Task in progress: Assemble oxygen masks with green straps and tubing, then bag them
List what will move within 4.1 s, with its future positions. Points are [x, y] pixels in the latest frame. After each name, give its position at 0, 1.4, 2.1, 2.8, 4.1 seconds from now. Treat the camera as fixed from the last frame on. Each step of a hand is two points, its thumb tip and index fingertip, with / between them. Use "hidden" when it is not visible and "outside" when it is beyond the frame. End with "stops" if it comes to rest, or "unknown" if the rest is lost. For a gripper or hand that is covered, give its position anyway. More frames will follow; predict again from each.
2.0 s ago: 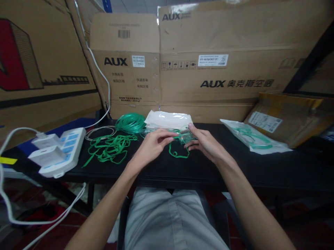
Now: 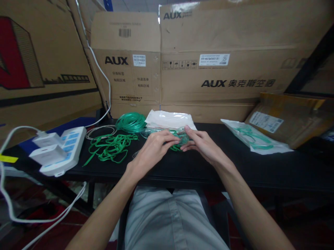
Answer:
left hand: [178, 143]/[182, 143] [175, 144]/[180, 135] [174, 142]/[180, 131] [170, 140]/[178, 129] [179, 136]/[182, 137]
right hand: [183, 126]/[179, 136] [179, 139]/[177, 137] [182, 137]/[180, 140] [192, 134]/[191, 137] [179, 130]/[174, 134]

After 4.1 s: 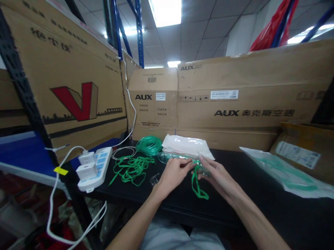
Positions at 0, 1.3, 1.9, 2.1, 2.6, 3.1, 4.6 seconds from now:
clear oxygen mask with green strap: [201, 168] [222, 157] [251, 155] [257, 159] [247, 235] [257, 198] [234, 184]
coiled green oxygen tube: hidden [143, 123] [213, 181] [198, 195] [195, 204] [199, 192] [202, 195]
left hand: [197, 164]/[200, 165] [147, 109]/[146, 113] [200, 160]/[202, 156] [190, 207]/[199, 204] [185, 201]/[194, 194] [180, 193]/[191, 194] [186, 174]/[185, 177]
right hand: [197, 159]/[192, 162] [213, 158]/[211, 151] [234, 153]/[239, 153] [235, 160]/[240, 158] [230, 245]/[225, 234] [237, 198]/[241, 194] [220, 188]/[214, 178]

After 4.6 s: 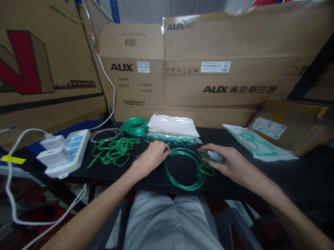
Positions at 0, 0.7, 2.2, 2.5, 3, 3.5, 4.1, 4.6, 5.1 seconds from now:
clear oxygen mask with green strap: [214, 156] [203, 179] [202, 167] [202, 167] [197, 168] [198, 167] [195, 167] [192, 168] [192, 167]
coiled green oxygen tube: [185, 169] [183, 166] [173, 161] stops
left hand: [171, 152]/[170, 154] [166, 161]/[171, 162] [181, 168]/[185, 166] [180, 166]/[184, 165] [183, 168]/[184, 169] [182, 168]/[183, 167] [176, 166]/[183, 167] [178, 168]/[183, 168] [183, 169]/[185, 172]
right hand: [201, 161]/[197, 153] [193, 183]/[188, 172] [195, 169]/[191, 162] [195, 170]/[189, 163] [191, 173]/[185, 164] [186, 166]/[187, 172] [184, 169]/[185, 171] [194, 171]/[184, 165] [193, 172]/[187, 165]

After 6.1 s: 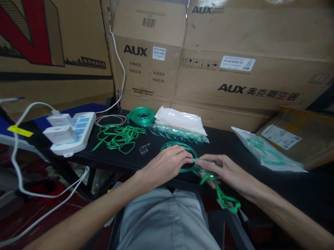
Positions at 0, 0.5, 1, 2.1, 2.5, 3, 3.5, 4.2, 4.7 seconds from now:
clear oxygen mask with green strap: [206, 170] [204, 164] [198, 159] [222, 184] [230, 177] [218, 156] [214, 150] [236, 153] [236, 152]
coiled green oxygen tube: [179, 155] [180, 155] [178, 156] [189, 173] [198, 173] [204, 164] [208, 177] [226, 179] [226, 179]
left hand: [190, 162]/[192, 161] [188, 158]/[192, 161] [179, 146]/[177, 144] [177, 159]/[181, 149] [179, 165]/[185, 157] [191, 148]/[185, 155] [197, 158]/[196, 160] [205, 130]/[195, 123] [199, 129]/[196, 124]
right hand: [197, 160]/[197, 170] [200, 167]/[195, 158] [205, 164]/[189, 155] [219, 187]/[199, 197] [227, 170]/[210, 171] [211, 143]/[207, 151] [206, 148]/[202, 143] [226, 150]/[227, 149] [227, 149]/[227, 149]

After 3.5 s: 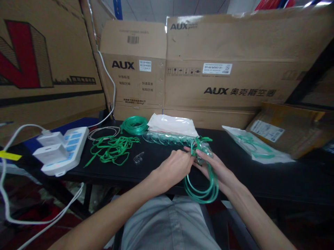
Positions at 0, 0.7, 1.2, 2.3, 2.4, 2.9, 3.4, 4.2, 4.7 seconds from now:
clear oxygen mask with green strap: [204, 151] [220, 152] [218, 151] [217, 153] [218, 153] [228, 176] [204, 174] [216, 170] [211, 166]
coiled green oxygen tube: [201, 179] [213, 179] [212, 179] [211, 179] [211, 179] [237, 226] [208, 222] [213, 211] [215, 206]
white and clear packaging bag: [172, 124] [172, 124] [172, 124] [169, 123] [171, 122] [188, 139] [191, 141] [197, 144] [195, 144]
left hand: [190, 161]/[189, 163] [197, 132]/[187, 126] [192, 132]/[188, 127] [193, 124]/[189, 119] [190, 117]/[187, 115] [192, 149]/[194, 145] [198, 160]/[203, 158] [209, 176]/[214, 171] [209, 174]/[215, 169]
right hand: [196, 150]/[192, 146] [215, 150]/[216, 150] [215, 149]/[217, 149] [213, 155]/[218, 145] [213, 153]/[218, 145] [231, 190]/[219, 174] [197, 175]/[192, 166] [210, 168]/[204, 167] [213, 169]/[209, 159]

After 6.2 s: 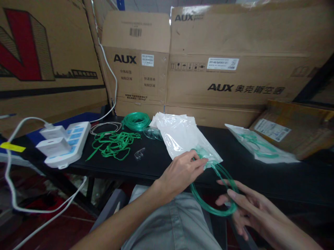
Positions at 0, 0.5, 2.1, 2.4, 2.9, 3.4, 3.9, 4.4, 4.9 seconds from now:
clear oxygen mask with green strap: [204, 156] [188, 148] [252, 132] [253, 133] [249, 131] [246, 133] stops
coiled green oxygen tube: [214, 189] [202, 165] [264, 141] [263, 141] [262, 141] [260, 141] stops
white and clear packaging bag: [185, 140] [188, 145] [262, 140] [262, 139] [252, 136] [249, 135] [261, 140] stops
left hand: [205, 166]/[209, 162] [211, 171]/[215, 165] [233, 202]/[231, 199] [229, 199]/[228, 196] [225, 197]/[225, 195] [222, 194]/[222, 193] [215, 186]/[219, 187] [190, 149]/[193, 147] [183, 136]/[186, 134]
right hand: [227, 190]/[216, 182] [210, 176]/[207, 167] [265, 156]/[283, 141] [252, 148]/[257, 145] [249, 136]/[250, 141] [242, 134]/[247, 130] [135, 233]/[138, 187] [191, 136]/[186, 130] [196, 141]/[193, 137]

